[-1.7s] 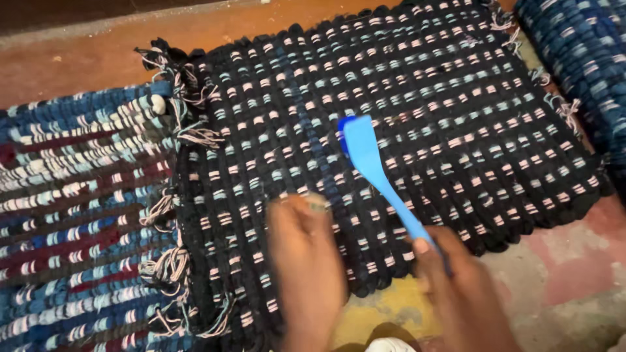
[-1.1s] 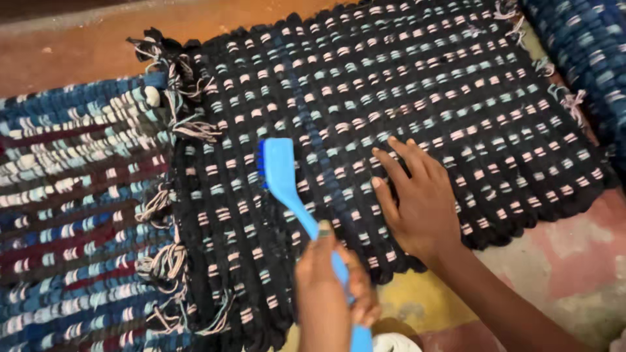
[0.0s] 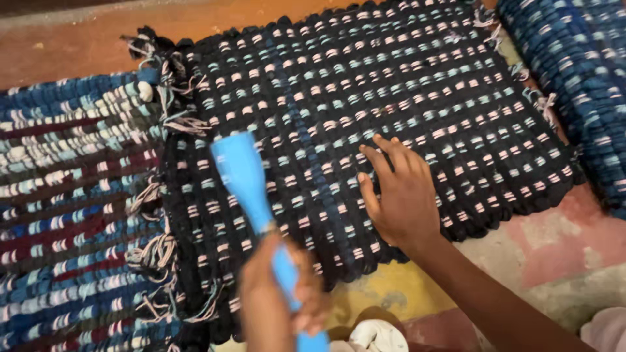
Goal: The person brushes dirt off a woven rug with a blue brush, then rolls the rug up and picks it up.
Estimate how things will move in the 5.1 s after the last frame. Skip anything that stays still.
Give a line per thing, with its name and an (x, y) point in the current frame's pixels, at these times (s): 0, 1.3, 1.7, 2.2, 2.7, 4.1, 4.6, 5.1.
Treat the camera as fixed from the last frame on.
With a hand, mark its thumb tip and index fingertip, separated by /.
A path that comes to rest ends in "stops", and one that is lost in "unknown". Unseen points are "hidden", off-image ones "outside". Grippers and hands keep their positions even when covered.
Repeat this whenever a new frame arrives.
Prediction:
blue scrub brush: (272, 240) (255, 209) (198, 201) (267, 193) (234, 170) (214, 180) (341, 187) (244, 165)
left hand: (268, 236)/(294, 262) (250, 194)/(266, 228) (192, 181)/(213, 206) (271, 180)/(282, 199) (235, 176)/(266, 162) (219, 189)/(234, 202) (342, 198)/(353, 217) (232, 172)/(251, 190)
right hand: (362, 176)/(365, 148) (361, 177)/(364, 148) (362, 176)/(364, 146) (360, 176)/(363, 146) (361, 176)/(364, 147) (379, 189)/(383, 155) stops

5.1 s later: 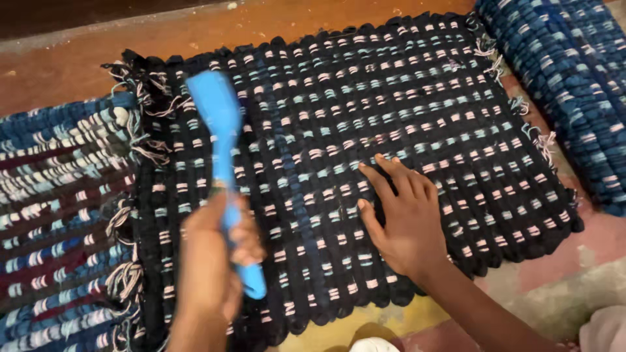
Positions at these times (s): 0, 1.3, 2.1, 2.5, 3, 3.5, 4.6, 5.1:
blue scrub brush: (225, 181) (257, 194) (267, 189) (205, 188) (288, 187) (289, 181) (473, 150) (268, 178)
left hand: (213, 189)/(233, 206) (260, 201)/(279, 214) (266, 198)/(283, 215) (207, 195)/(228, 208) (294, 197)/(309, 207) (294, 189)/(314, 205) (305, 233)/(264, 182) (288, 253)/(269, 198)
right hand: (363, 202)/(366, 167) (363, 203)/(366, 168) (362, 201)/(365, 166) (364, 201)/(366, 167) (361, 207)/(364, 167) (356, 213)/(361, 177) (485, 164)/(464, 170) (279, 197)/(278, 208)

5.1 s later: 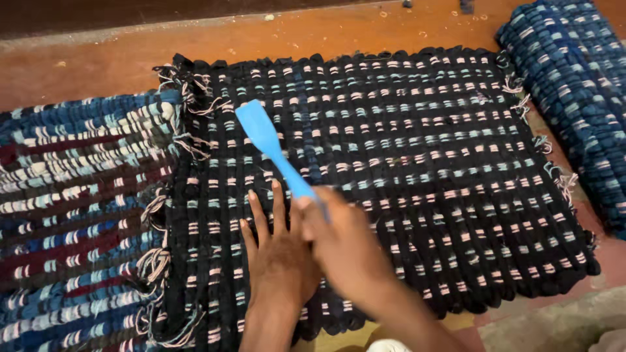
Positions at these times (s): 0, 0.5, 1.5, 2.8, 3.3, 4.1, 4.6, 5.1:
blue scrub brush: (296, 183) (511, 159) (409, 150) (435, 165) (343, 173) (353, 186) (416, 164) (356, 185)
left hand: (307, 256)/(292, 202) (326, 238)/(289, 185) (326, 235)/(288, 184) (322, 240)/(290, 184) stops
right hand: (307, 201)/(302, 212) (513, 168)/(499, 174) (432, 173)/(411, 178) (450, 188)/(452, 197) (353, 187)/(354, 199) (351, 212)/(366, 209) (437, 183)/(440, 194) (356, 210)/(370, 212)

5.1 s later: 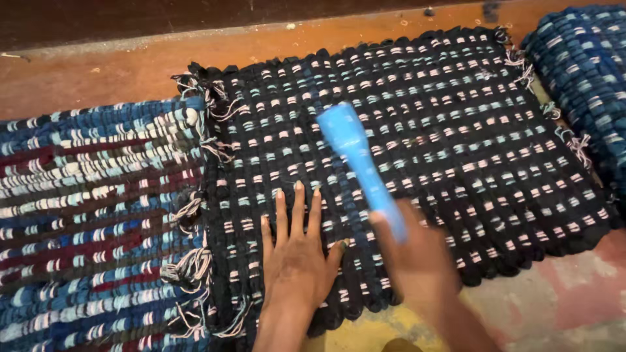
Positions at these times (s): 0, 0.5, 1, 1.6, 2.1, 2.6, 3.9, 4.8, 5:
blue scrub brush: (376, 191) (473, 160) (330, 193) (479, 158) (409, 171) (481, 164) (344, 200) (369, 173) (288, 215)
left hand: (341, 245)/(313, 189) (342, 241)/(315, 189) (342, 243)/(315, 191) (345, 243)/(315, 192) (344, 244)/(316, 191) (345, 243)/(316, 191) (329, 243)/(286, 208) (330, 242)/(284, 204) (330, 246)/(286, 202)
right hand: (376, 215)/(389, 218) (482, 182)/(486, 190) (350, 215)/(358, 222) (476, 176)/(486, 188) (430, 195)/(434, 205) (482, 187)/(490, 198) (372, 225)/(374, 230) (383, 199)/(392, 209) (321, 232)/(330, 240)

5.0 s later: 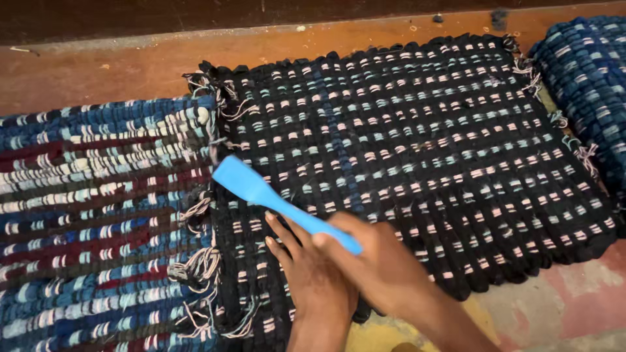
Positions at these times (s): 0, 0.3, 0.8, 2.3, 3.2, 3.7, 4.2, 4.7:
blue scrub brush: (295, 215) (363, 186) (345, 199) (296, 253) (417, 206) (307, 260) (407, 202) (492, 181)
left hand: (336, 247)/(292, 202) (337, 243)/(293, 204) (335, 241)/(296, 206) (205, 209)/(206, 212) (234, 201)/(218, 200) (240, 197)/(222, 196) (361, 248)/(314, 196) (362, 254)/(313, 195)
right hand: (329, 233)/(337, 241) (386, 209)/(391, 217) (364, 222)/(373, 232) (310, 275)/(311, 287) (439, 242)/(432, 247) (331, 282)/(336, 286) (414, 230)/(412, 252) (500, 201)/(494, 219)

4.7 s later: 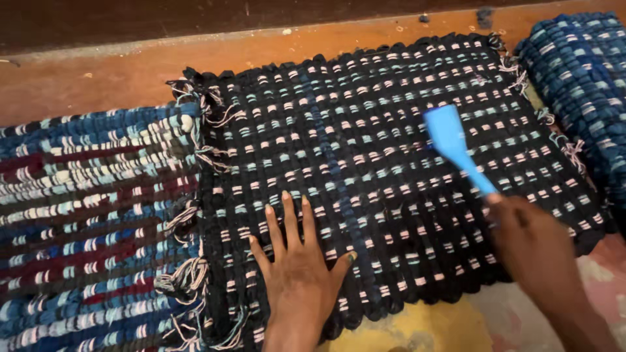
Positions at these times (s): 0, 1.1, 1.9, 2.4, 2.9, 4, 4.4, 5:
blue scrub brush: (478, 180) (393, 181) (336, 209) (506, 190) (370, 201) (476, 158) (511, 150) (282, 181)
left hand: (350, 258)/(300, 199) (381, 293)/(363, 221) (362, 268)/(330, 210) (381, 273)/(328, 210) (378, 274)/(326, 206) (381, 272)/(327, 209) (382, 271)/(327, 209) (363, 259)/(334, 211)
right hand: (487, 201)/(482, 219) (411, 204)/(406, 231) (354, 234)/(351, 241) (524, 211)/(509, 234) (390, 220)/(391, 238) (498, 171)/(493, 198) (510, 158)/(513, 176) (283, 193)/(298, 211)

